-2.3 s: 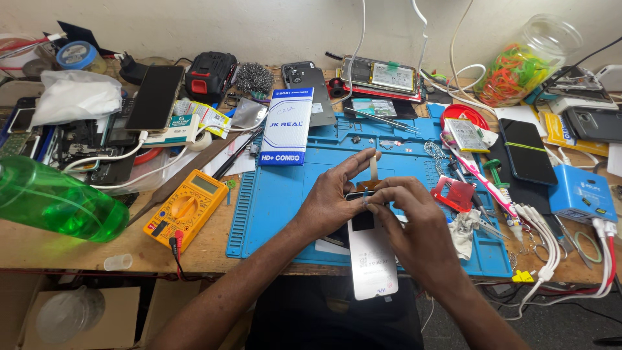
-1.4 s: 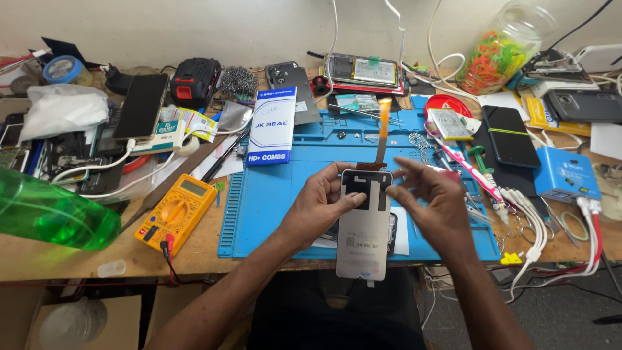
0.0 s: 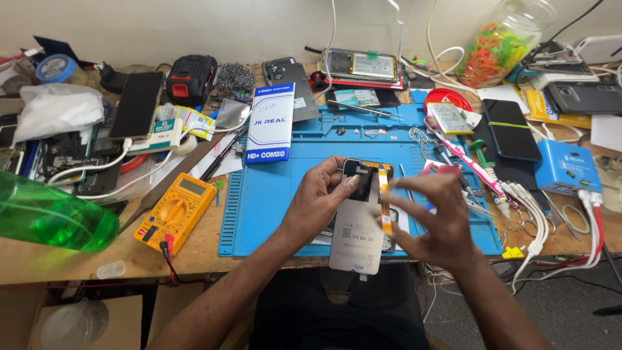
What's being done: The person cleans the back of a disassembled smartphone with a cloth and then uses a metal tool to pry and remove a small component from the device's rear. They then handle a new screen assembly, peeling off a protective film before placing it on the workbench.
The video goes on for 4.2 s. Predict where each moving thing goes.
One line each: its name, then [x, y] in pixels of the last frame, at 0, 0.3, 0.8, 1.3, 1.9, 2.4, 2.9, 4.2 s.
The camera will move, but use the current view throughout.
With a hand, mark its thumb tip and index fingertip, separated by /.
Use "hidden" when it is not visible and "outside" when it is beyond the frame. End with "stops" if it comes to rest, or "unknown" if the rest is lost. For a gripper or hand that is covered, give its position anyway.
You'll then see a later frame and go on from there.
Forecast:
right hand: [387, 214]/[387, 193] [370, 227]/[371, 222] [366, 229]/[369, 223] [366, 228]/[367, 222] [365, 229]/[366, 223] [365, 228]/[367, 222] [363, 230]/[365, 223] [385, 162]/[378, 175]

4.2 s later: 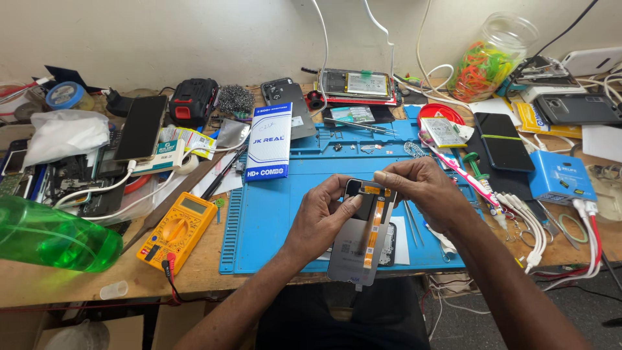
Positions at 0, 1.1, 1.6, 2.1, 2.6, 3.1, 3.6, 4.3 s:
phone screen assembly with orange flex cable: [361, 233] [358, 232] [361, 212] [353, 223] [339, 233] [338, 237] stops
left hand: [359, 198]/[363, 191] [358, 195]/[362, 189] [360, 176]/[362, 168] [363, 188]/[364, 184] [366, 197]/[364, 198] [367, 204]/[365, 205] [363, 205]/[362, 205] [356, 207]/[358, 205]
right hand: [379, 178]/[373, 190] [371, 188]/[366, 184] [371, 184]/[369, 162] [391, 180]/[380, 184] [385, 196]/[378, 200] [380, 201]/[377, 201] [382, 210]/[382, 207] [377, 208]/[371, 208]

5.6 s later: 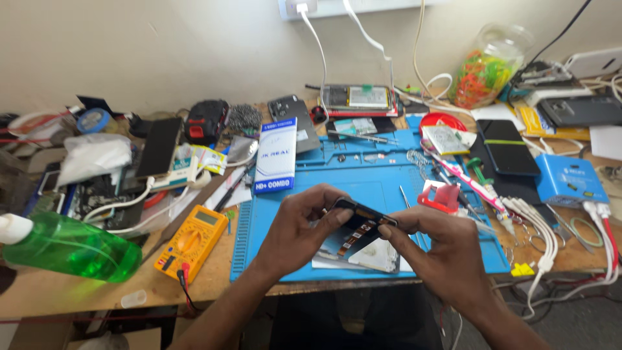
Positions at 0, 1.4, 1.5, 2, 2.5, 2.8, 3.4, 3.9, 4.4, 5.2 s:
phone screen assembly with orange flex cable: [354, 230] [345, 165] [332, 161] [289, 153] [281, 155] [272, 161] stops
yellow glue tube with blue cap: [210, 159] [210, 159] [210, 159] [210, 159] [210, 159] [210, 159] [203, 141] [223, 128] [399, 195] [323, 173]
left hand: [349, 216]/[352, 206] [298, 197]/[294, 175] [278, 196]/[274, 165] [256, 200]/[260, 183] [250, 213]/[242, 186] [219, 223]/[210, 201] [212, 137]/[217, 123] [212, 133]/[204, 128] [375, 205]/[371, 180] [328, 163]/[334, 149]
right hand: [388, 234]/[387, 223] [349, 175]/[347, 164] [339, 164]/[336, 157] [293, 152]/[299, 144] [282, 154]/[288, 137] [280, 153]/[287, 133] [409, 195]/[412, 177] [417, 215]/[413, 201] [396, 213]/[418, 162] [417, 225]/[424, 209]

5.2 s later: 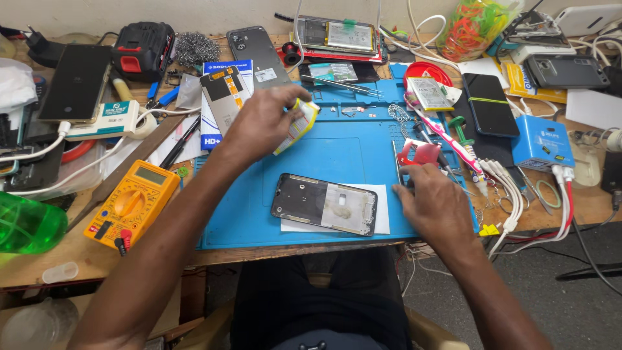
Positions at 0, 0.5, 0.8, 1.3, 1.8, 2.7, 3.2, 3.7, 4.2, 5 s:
thin metal pry tool: [397, 165] [453, 169] [432, 188] [399, 184] [393, 184] [398, 174] [386, 164] [373, 163] [404, 168] [384, 211]
left hand: [303, 113]/[310, 95] [310, 229]/[336, 189] [322, 226]/[337, 191] [323, 224]/[333, 190] [321, 222]/[332, 189] [319, 226]/[330, 193] [316, 227]/[326, 196] [313, 227]/[324, 195] [313, 228]/[323, 197] [316, 229]/[327, 192]
right hand: [399, 188]/[407, 171] [442, 187]/[445, 170] [407, 188]/[420, 180] [377, 183]/[388, 178] [373, 183]/[384, 179] [372, 176]/[383, 169] [365, 171]/[375, 163] [362, 168]/[371, 158] [381, 172]/[388, 167] [366, 199]/[373, 196]

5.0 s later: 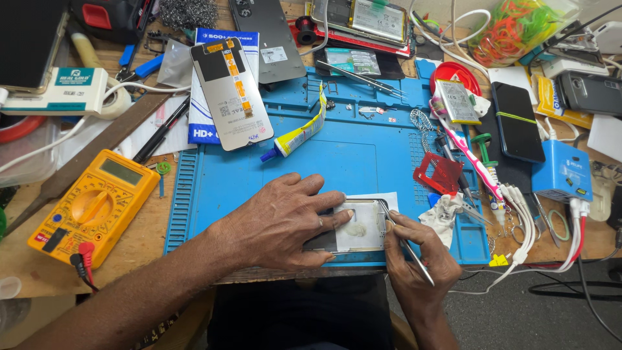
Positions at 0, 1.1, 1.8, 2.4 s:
thin metal pry tool: [409, 248] [429, 246] [436, 314] [451, 272]
left hand: [327, 261]/[342, 216] [330, 263]/[344, 216] [374, 282]/[360, 283] [317, 346]/[318, 325]
right hand: [387, 228]/[396, 228] [404, 227]/[410, 229] [404, 307]/[421, 302] [441, 268]/[437, 263]

